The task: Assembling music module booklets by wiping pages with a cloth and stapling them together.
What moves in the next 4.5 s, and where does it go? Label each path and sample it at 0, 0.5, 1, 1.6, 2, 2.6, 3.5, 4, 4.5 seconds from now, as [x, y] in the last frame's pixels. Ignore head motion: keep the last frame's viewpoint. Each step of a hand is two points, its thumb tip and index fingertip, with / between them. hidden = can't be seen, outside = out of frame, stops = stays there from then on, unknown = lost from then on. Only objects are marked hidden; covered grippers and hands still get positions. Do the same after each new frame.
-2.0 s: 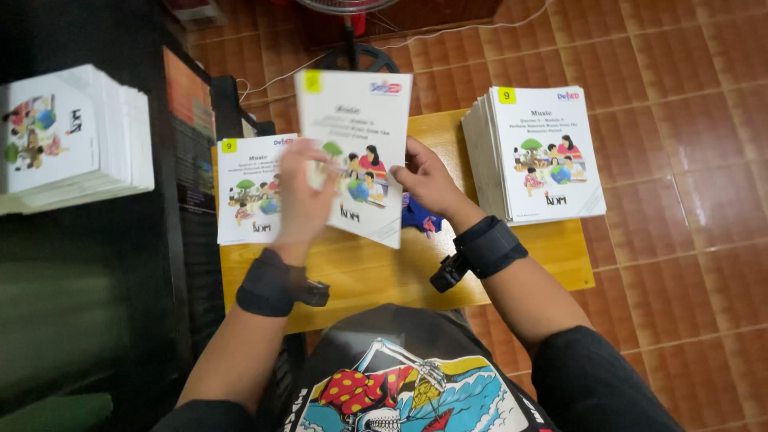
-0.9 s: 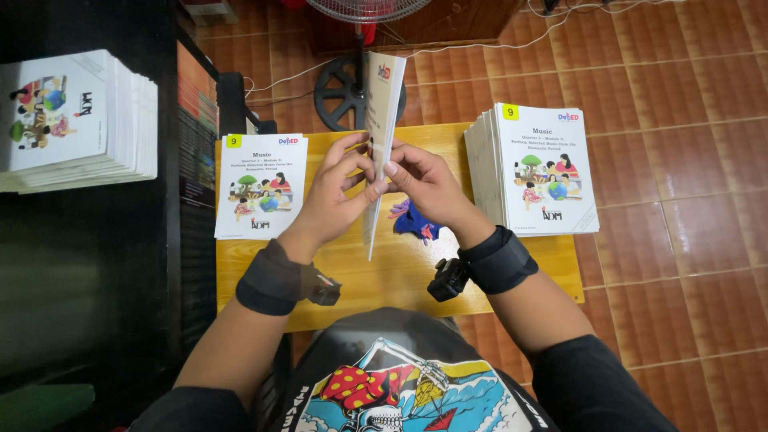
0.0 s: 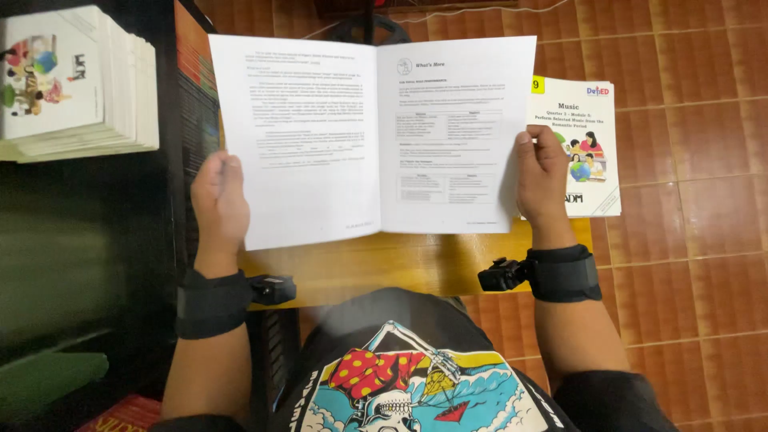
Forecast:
left hand: [235, 159]/[248, 158] [221, 168]/[232, 165] [223, 166]/[233, 165] [224, 168]/[237, 166] [223, 169]/[238, 167] [227, 170]/[241, 168] [228, 171]/[241, 169] [230, 168]/[242, 168] [236, 165]/[250, 164]
right hand: [521, 136]/[515, 138] [533, 138]/[522, 138] [539, 137]/[529, 139] [540, 136]/[532, 137] [541, 140]/[535, 136] stops

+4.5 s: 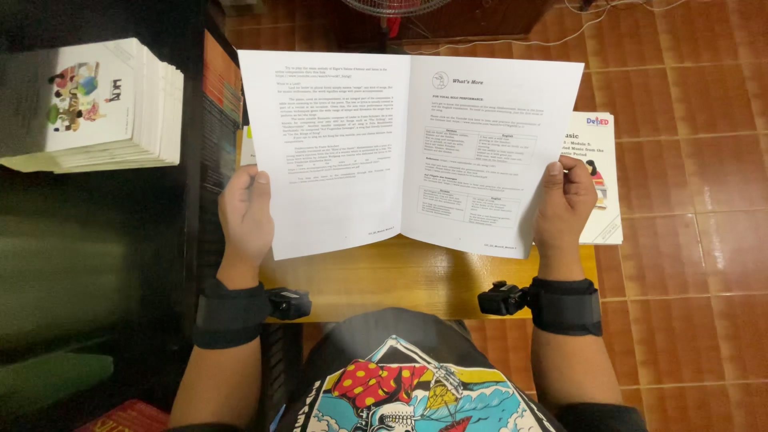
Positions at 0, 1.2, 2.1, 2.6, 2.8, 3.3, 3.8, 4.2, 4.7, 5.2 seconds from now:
white Music module booklet: [406, 148] [515, 169] [554, 194] [552, 191] [547, 194] [560, 196] [546, 182] stops
white Music module booklet: [247, 146] [247, 146] [247, 146] [247, 146] [247, 146] [274, 192] [295, 187] [328, 207] [363, 208] [358, 201]
blue cloth: hidden hidden [425, 229] [425, 229] [425, 229] [425, 229] [426, 225] [427, 225] [426, 225] [427, 211]
left hand: [263, 174]/[276, 174] [552, 207]/[559, 191] [543, 221]/[510, 175] [542, 220]/[505, 176] [519, 212]/[488, 172] [297, 226]/[264, 214] [327, 245]/[317, 219] [331, 254]/[330, 227] [351, 256]/[355, 227] [349, 259]/[359, 229]
right hand: [555, 164]/[546, 164] [550, 198]/[554, 178] [613, 186]/[627, 182] [595, 186]/[604, 193] [592, 188]/[615, 187] [596, 192]/[623, 186] [410, 215]/[422, 188] [370, 265]/[362, 234] [428, 250]/[429, 224] [427, 229]/[434, 208]

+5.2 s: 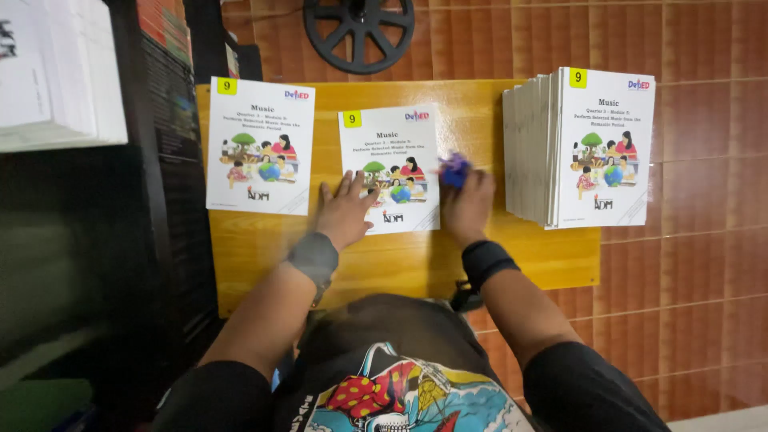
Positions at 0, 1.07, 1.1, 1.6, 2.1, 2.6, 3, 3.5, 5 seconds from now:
blue cloth: [455, 173] [354, 117] [348, 122] [348, 128] [414, 138] [425, 118] [414, 199] [358, 122] [421, 200]
left hand: [365, 228]/[376, 193] [366, 226]/[373, 189] [366, 226]/[373, 190] [368, 225]/[373, 190] [368, 226]/[373, 187] [370, 227]/[376, 188] [367, 227]/[372, 189] [366, 226]/[374, 189] [349, 215]/[356, 158]
right hand: [452, 192]/[461, 168] [358, 142]/[346, 112] [352, 148]/[336, 114] [350, 156]/[338, 123] [407, 166]/[403, 132] [413, 145]/[412, 110] [419, 222]/[407, 190] [364, 150]/[338, 120] [423, 227]/[409, 195]

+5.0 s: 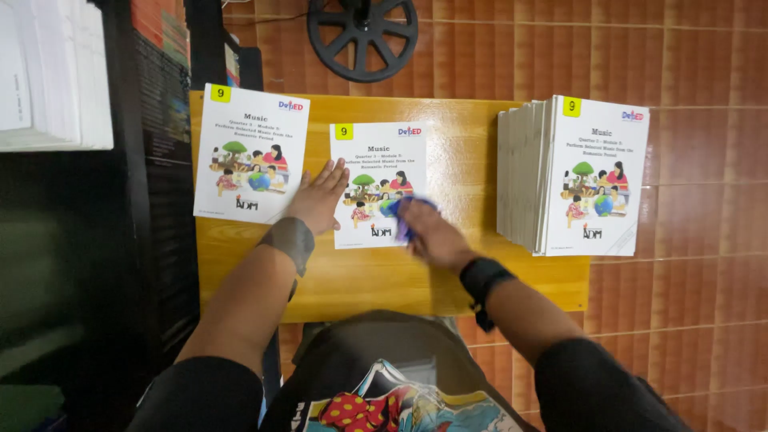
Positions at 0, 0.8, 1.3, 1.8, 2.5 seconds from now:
blue cloth: [410, 217] [399, 207] [354, 135] [408, 215] [381, 125]
right hand: [412, 244]/[398, 211] [399, 232]/[390, 200] [349, 159]/[339, 127] [411, 231]/[399, 200] [378, 155]/[366, 123]

